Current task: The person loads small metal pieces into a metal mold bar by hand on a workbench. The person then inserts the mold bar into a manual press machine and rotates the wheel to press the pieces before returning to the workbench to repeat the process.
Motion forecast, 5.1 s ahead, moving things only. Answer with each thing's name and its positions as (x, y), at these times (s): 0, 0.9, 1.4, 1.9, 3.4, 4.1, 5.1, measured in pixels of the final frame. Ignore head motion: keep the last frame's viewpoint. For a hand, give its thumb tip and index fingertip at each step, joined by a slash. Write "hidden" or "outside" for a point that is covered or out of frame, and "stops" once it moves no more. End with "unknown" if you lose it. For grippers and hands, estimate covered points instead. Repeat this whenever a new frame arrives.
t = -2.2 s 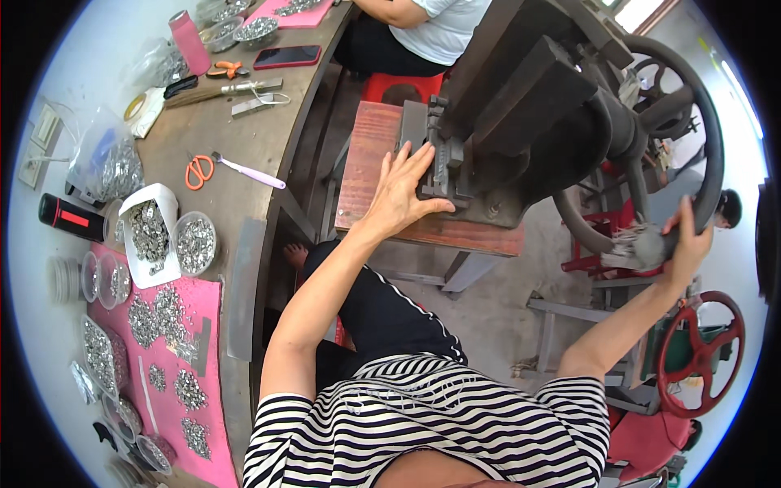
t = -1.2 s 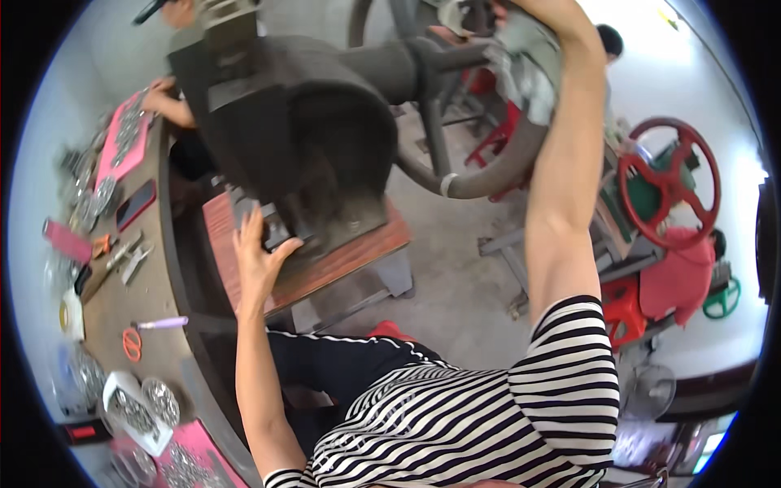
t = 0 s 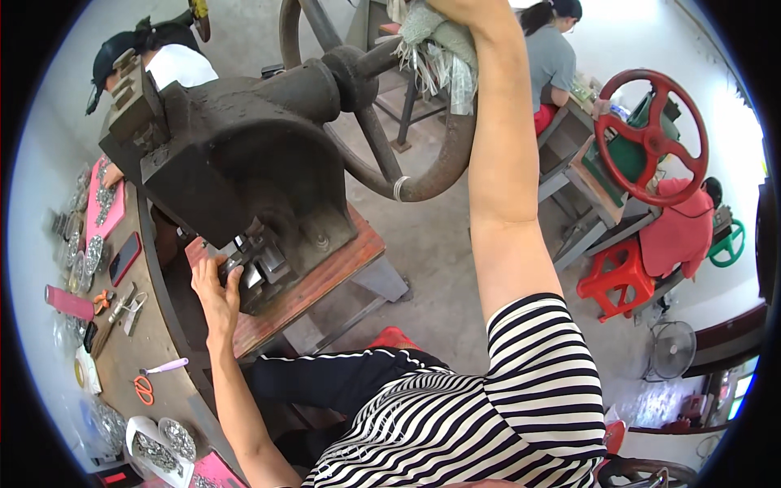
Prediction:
dark metal mold bar: (240, 260) (286, 480) outside (273, 487) outside hidden outside
large dark press handwheel with rag wrap: (372, 76) (279, 433) stops
left hand: (237, 269)/(224, 263) outside outside outside outside outside (232, 479)/(228, 480)
right hand: outside (266, 465)/(254, 470) (271, 481)/(248, 487) (270, 481)/(248, 486) outside outside (217, 462)/(212, 463)

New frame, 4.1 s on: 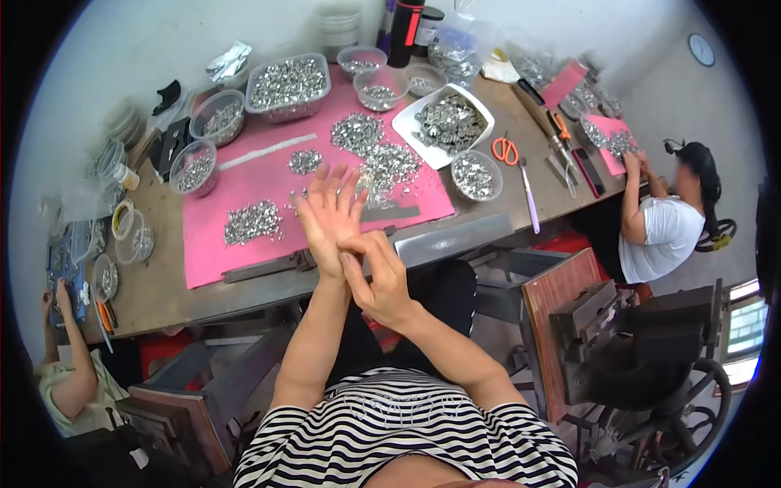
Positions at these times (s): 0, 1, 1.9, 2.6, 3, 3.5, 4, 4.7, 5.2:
left hand: (291, 197)/(328, 166) (394, 196)/(394, 189) (350, 233)/(348, 230) (392, 200)/(393, 194) (398, 192)/(401, 188) (402, 193)/(399, 188) (360, 213)/(356, 212) (342, 240)/(342, 233) (362, 236)/(349, 220)
right hand: (346, 256)/(344, 245) (420, 191)/(421, 184) (417, 188)/(420, 185) (419, 195)/(419, 190) (419, 198)/(417, 192) (418, 198)/(419, 192) (411, 204)/(413, 201) (371, 239)/(368, 233) (385, 227)/(382, 222)

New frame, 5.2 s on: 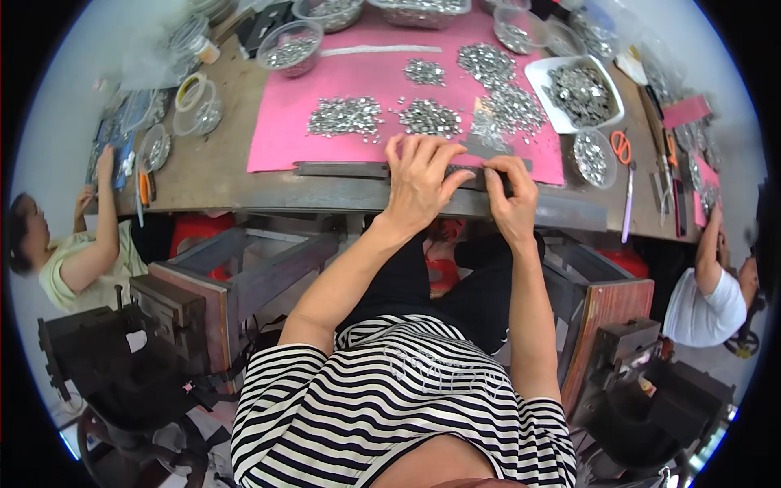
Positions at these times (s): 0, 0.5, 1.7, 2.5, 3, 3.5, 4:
left hand: (464, 171)/(457, 149) (355, 141)/(356, 135) (366, 141)/(366, 138) stops
right hand: (490, 171)/(490, 165) (448, 151)/(447, 145) (445, 158)/(448, 154) (423, 144)/(421, 138) (395, 121)/(396, 117) stops

